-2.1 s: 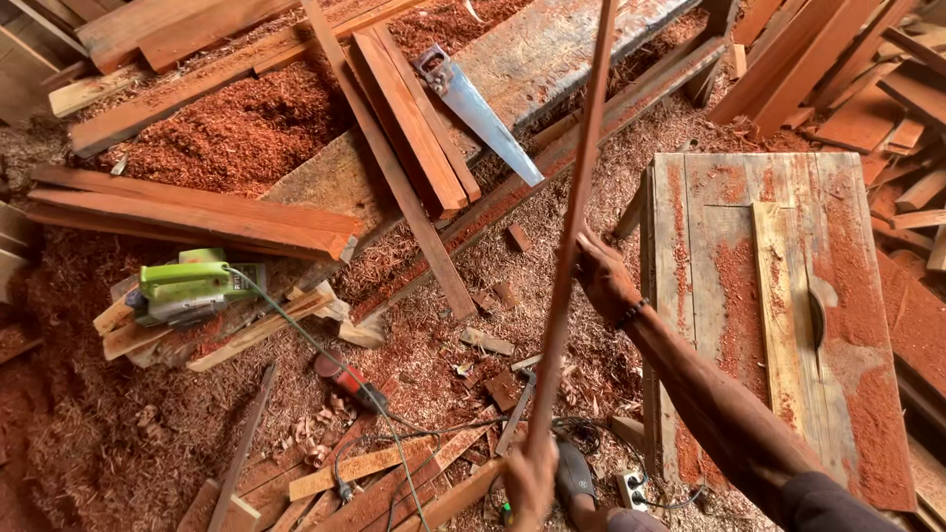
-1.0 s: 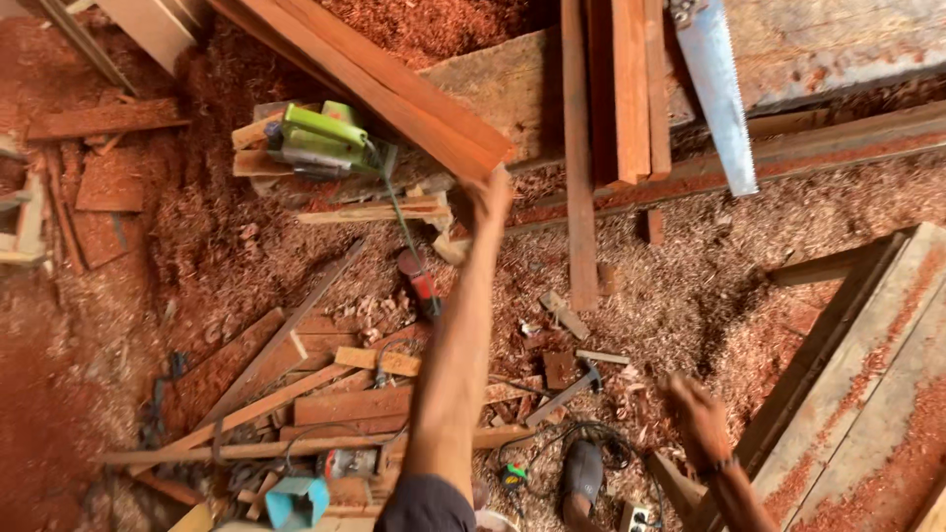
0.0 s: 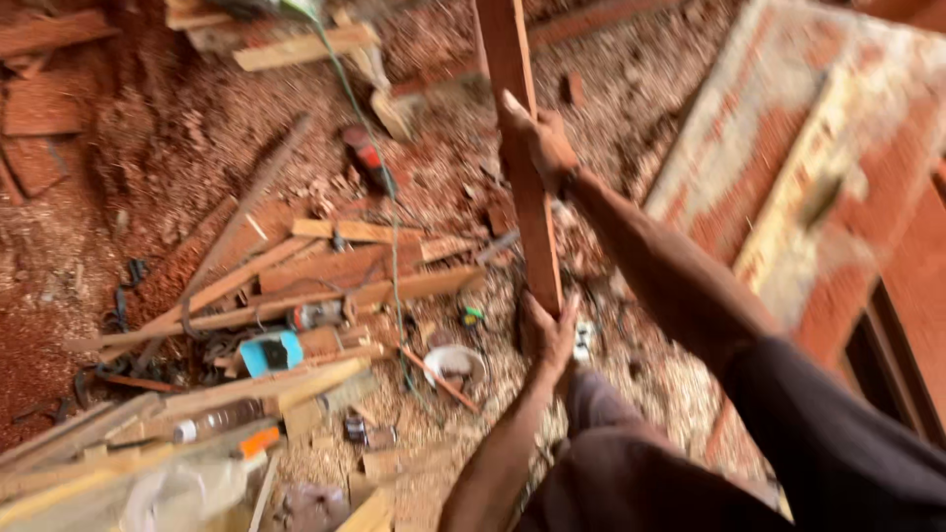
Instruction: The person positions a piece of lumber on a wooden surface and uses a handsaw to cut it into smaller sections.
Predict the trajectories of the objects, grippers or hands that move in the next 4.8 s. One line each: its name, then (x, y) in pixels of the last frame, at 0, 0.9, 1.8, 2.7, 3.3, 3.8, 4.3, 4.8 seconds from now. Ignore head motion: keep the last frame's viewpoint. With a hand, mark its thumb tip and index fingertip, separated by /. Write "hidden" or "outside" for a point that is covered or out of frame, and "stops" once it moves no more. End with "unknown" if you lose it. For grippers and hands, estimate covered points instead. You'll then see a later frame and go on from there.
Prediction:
long reddish-brown plank: (520, 148) (852, 395) (768, 407) (770, 375) (782, 353) (800, 323) (811, 300) (818, 290)
left hand: (576, 286)/(535, 282) (668, 468)/(638, 450) (667, 510)/(649, 521) (678, 478)/(662, 497) (684, 451)/(670, 474) (695, 425)/(683, 448) (709, 407)/(695, 426) (723, 387)/(699, 406)
right hand: (490, 105)/(493, 130) (741, 332)/(689, 328) (712, 407)/(728, 393) (711, 376)/(730, 369) (723, 351)/(744, 345) (736, 323)/(759, 315) (748, 302)/(764, 299) (739, 326)/(755, 326)

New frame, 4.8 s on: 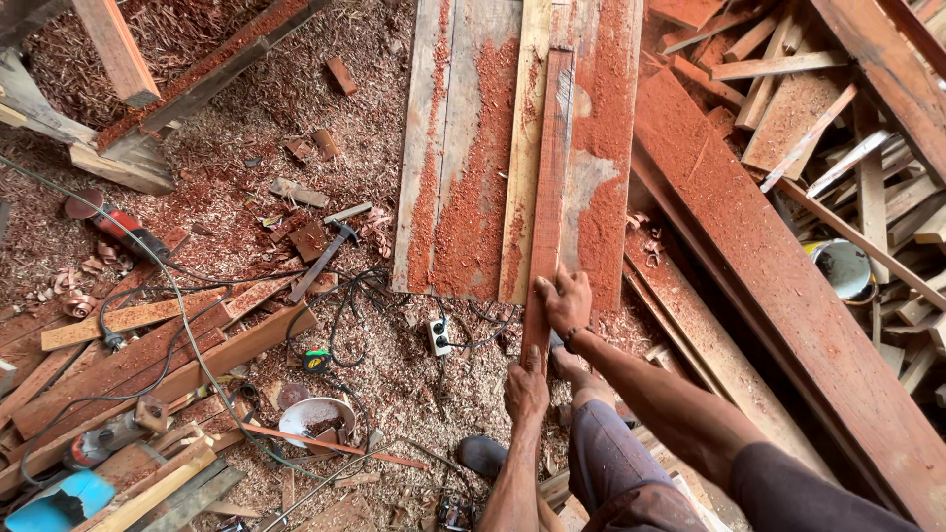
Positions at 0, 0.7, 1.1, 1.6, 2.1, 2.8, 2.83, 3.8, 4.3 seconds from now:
long reddish-brown plank: (547, 229) (550, 211) (552, 211) (549, 189) (549, 195) (554, 175) (555, 173) (550, 196) (549, 192)
left hand: (536, 347)/(531, 371) (537, 309)/(533, 336) (537, 385)/(537, 401) (537, 370)/(536, 389) (537, 345)/(536, 367) (546, 312)/(541, 336) (546, 312)/(542, 335) (527, 391)/(533, 409) (530, 363)/(533, 385)
right hand: (538, 278)/(555, 270) (543, 245)/(555, 248) (548, 235)/(557, 243) (541, 268)/(559, 248) (539, 253)/(554, 254) (530, 250)/(561, 231) (524, 262)/(560, 239) (528, 227)/(555, 232) (538, 259)/(550, 269)

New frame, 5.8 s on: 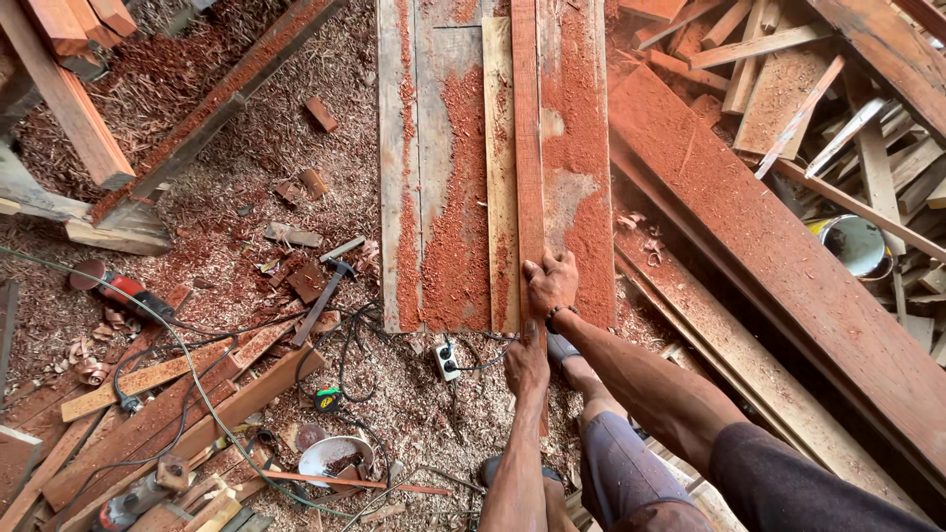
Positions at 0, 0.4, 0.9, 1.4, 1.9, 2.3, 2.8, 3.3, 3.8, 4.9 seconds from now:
long reddish-brown plank: (529, 177) (535, 180) (585, 122) (676, 350) (546, 398) (530, 395) (533, 370) (534, 338) (534, 310) (532, 276)
left hand: (531, 318)/(535, 352) (572, 349)/(537, 344) (499, 203)/(454, 105) (582, 455)/(559, 437) outside outside outside (558, 523)/(539, 512) (540, 454)/(543, 469) (536, 391)/(539, 408)
right hand: (524, 264)/(539, 249) (520, 242)/(539, 229) (737, 296)/(774, 265) (740, 292)/(721, 287) (538, 419)/(551, 435) (528, 429)/(546, 398) (532, 401)/(547, 373) (536, 354)/(545, 336) (537, 313)/(544, 298) (532, 296)/(541, 297)

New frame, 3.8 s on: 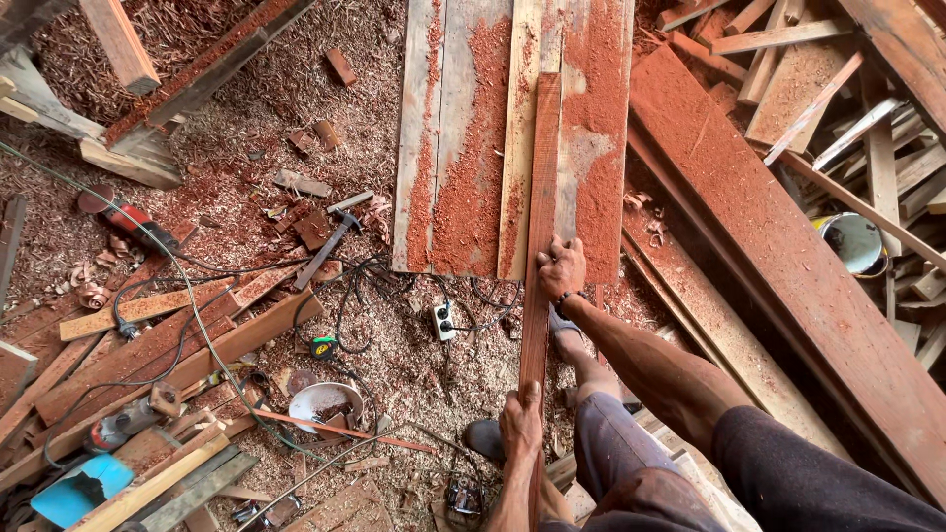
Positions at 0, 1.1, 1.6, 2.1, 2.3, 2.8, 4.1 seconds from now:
long reddish-brown plank: (540, 251) (540, 218) (541, 201) (541, 192) (541, 192) (542, 178) (543, 161)
left hand: (533, 385)/(534, 404) (535, 324)/(535, 346) (538, 299)/(534, 329) (535, 274)/(532, 303) (537, 264)/(530, 291) (529, 358)/(536, 384) (532, 305)/(536, 336)
right hand: (541, 255)/(550, 243) (538, 239)/(546, 241) (538, 223)/(548, 213) (535, 240)/(548, 227) (535, 229)/(548, 218) (537, 223)/(547, 232) (534, 220)/(546, 221)

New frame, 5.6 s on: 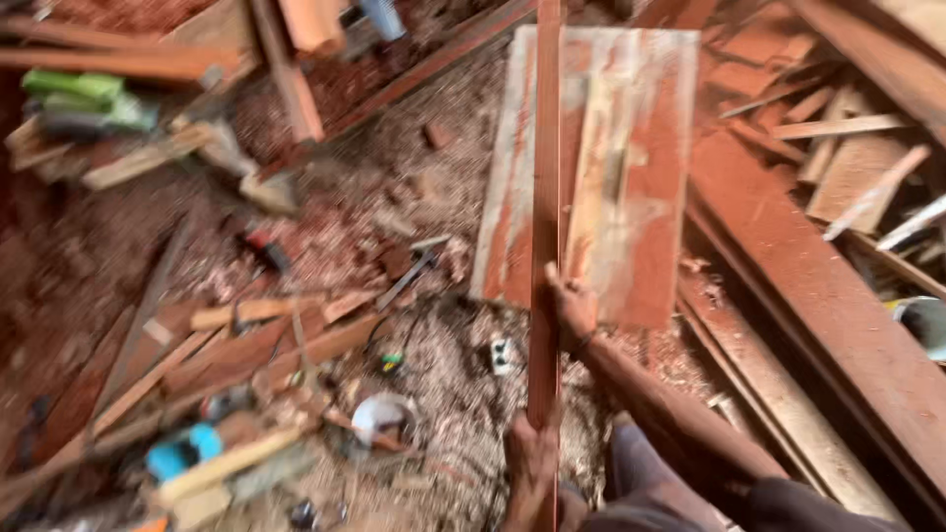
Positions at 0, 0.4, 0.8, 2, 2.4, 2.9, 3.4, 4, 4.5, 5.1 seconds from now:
long reddish-brown plank: (545, 222) (401, 335) (305, 264) (278, 91) stops
thin reddish wooden strip: hidden (501, 307) (436, 246) outside hidden hidden hidden hidden hidden hidden
long orange-brown plank: hidden hidden hidden (76, 37) (119, 70) (228, 174) (374, 257) (540, 281) (593, 330) (590, 374)
left hand: (558, 398)/(543, 408) (437, 468)/(430, 482) (372, 415)/(362, 408) (208, 66)/(217, 78) (262, 127)/(249, 144) (355, 311)/(331, 306) (422, 420)/(393, 418) (519, 412)/(514, 420) (560, 440)/(561, 461) (565, 480)/(572, 500)
right hand: (551, 267)/(556, 297) (481, 256)/(476, 281) (424, 302)/(431, 319) outside (191, 82)/(205, 87) (240, 218)/(276, 209) (341, 314)/(364, 299) (525, 297)/(527, 284) (597, 330)/(602, 342) (583, 377)/(606, 357)

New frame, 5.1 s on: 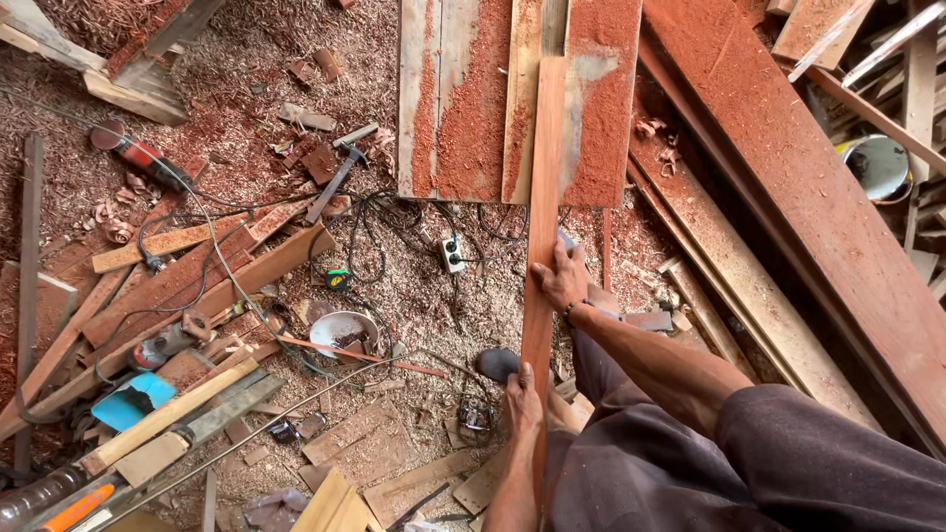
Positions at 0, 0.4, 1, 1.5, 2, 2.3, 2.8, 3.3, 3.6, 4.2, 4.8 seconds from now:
long orange-brown plank: (541, 259) (540, 252) (543, 237) (545, 229) (544, 210) (545, 202) (545, 189) (547, 170) (549, 162) (549, 142) (550, 122)
left hand: (522, 366)/(532, 380) (521, 357)/(531, 373) (523, 337)/(535, 359) (525, 319)/(535, 343) (526, 301)/(536, 324) (527, 290)/(537, 316) (529, 269)/(540, 293) (530, 245)/(544, 272) (531, 233)/(543, 260) (530, 203)/(537, 236) (535, 182)/(538, 215)
right hand: (534, 263)/(557, 238) (532, 252)/(553, 235) (535, 233)/(556, 214) (537, 218)/(560, 195) (539, 190)/(559, 179) (540, 180)/(559, 170) (541, 159)/(559, 151) (544, 138)/(560, 130) (544, 119)/(561, 125) (535, 157)/(563, 134) (539, 137)/(566, 114)

